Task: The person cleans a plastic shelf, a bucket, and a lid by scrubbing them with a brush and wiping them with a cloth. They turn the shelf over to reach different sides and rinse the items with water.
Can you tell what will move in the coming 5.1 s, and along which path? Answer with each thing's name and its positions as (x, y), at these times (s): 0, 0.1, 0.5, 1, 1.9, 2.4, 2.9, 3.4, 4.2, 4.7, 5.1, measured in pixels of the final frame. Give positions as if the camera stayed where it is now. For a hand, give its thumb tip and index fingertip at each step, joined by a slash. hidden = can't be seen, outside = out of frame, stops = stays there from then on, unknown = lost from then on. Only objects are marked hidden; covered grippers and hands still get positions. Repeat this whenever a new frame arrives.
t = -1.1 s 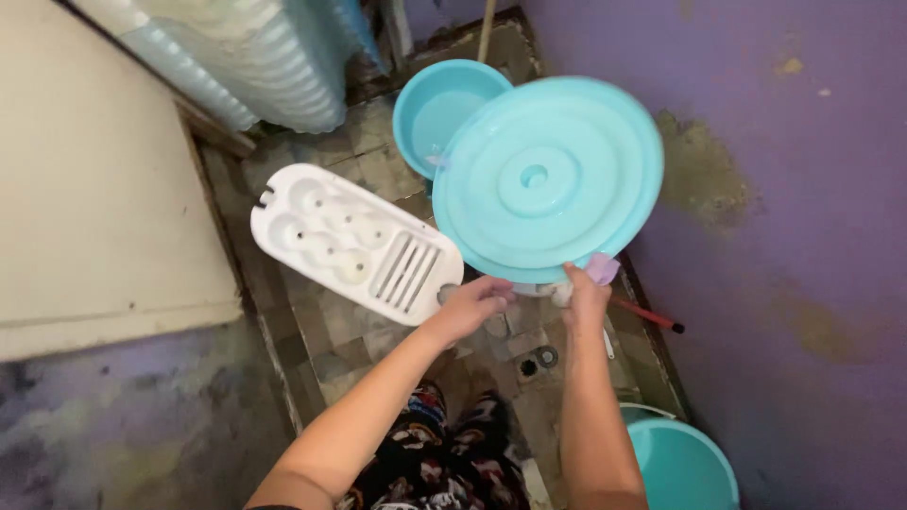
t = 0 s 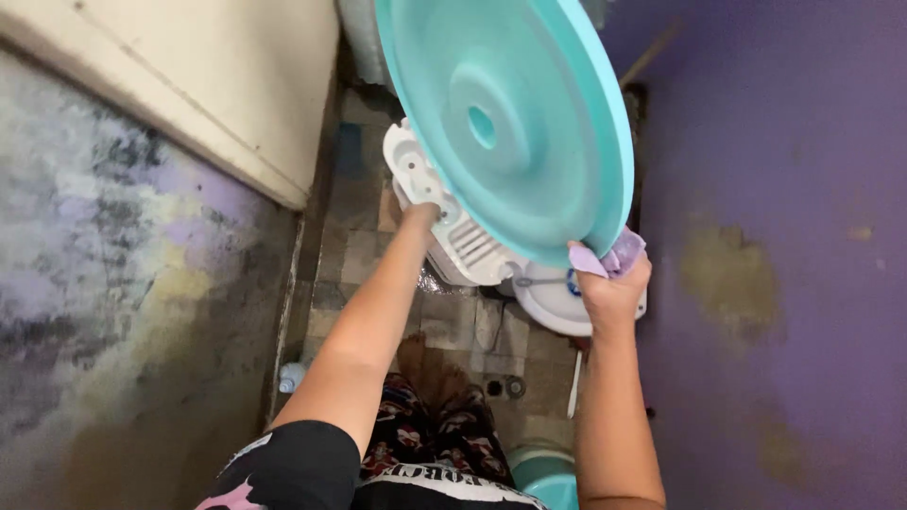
large turquoise plastic lid: (499, 120) (454, 127) (77, 279) outside (419, 361) (351, 471) (351, 471) (351, 471) (406, 508) outside outside
white plastic tiered shelf: (446, 220) (423, 223) (254, 302) (113, 169) (526, 200) (492, 300) (495, 377) (478, 375) (513, 373) (531, 343) (576, 371)
purple cloth: (609, 256) (587, 255) (394, 268) (273, 213) (397, 318) (352, 289) (404, 299) (401, 332) (424, 374) (426, 357) (475, 386)
left hand: (437, 206)/(435, 202) (414, 218)/(411, 211) (256, 305)/(256, 293) (105, 140)/(123, 146) (521, 221)/(524, 224) (484, 315)/(487, 306) (474, 342)/(474, 337) (454, 367)/(460, 372) (514, 406)/(518, 422) (535, 377)/(546, 400) (576, 399)/(607, 424)
right hand: (573, 246)/(595, 227) (552, 246)/(570, 229) (361, 277)/(378, 254) (231, 201)/(260, 190) (410, 314)/(400, 324) (354, 305)/(360, 294) (413, 305)/(411, 301) (413, 334)/(395, 343) (415, 402)/(419, 405) (420, 387)/(423, 393) (479, 421)/(480, 422)

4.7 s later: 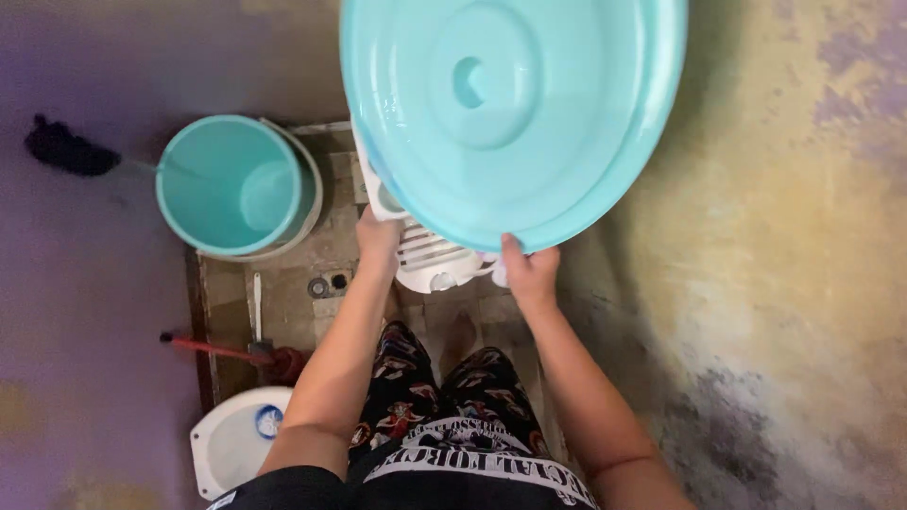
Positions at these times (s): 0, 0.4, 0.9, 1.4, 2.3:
large turquoise plastic lid: (499, 92) (393, 65) (385, 57) (329, 58) (296, 96)
white plastic tiered shelf: (418, 248) (378, 217) (346, 177) (362, 187) (353, 222)
purple cloth: (499, 271) (447, 231) (464, 200) (455, 159) (546, 204)
left hand: (400, 225)/(394, 200) (359, 205)/(335, 178) (359, 173)/(361, 167) (378, 180)/(372, 177) (526, 222)/(524, 220)
right hand: (509, 237)/(508, 228) (445, 195)/(446, 192) (454, 162)/(455, 154) (428, 127)/(429, 111) (544, 191)/(547, 185)

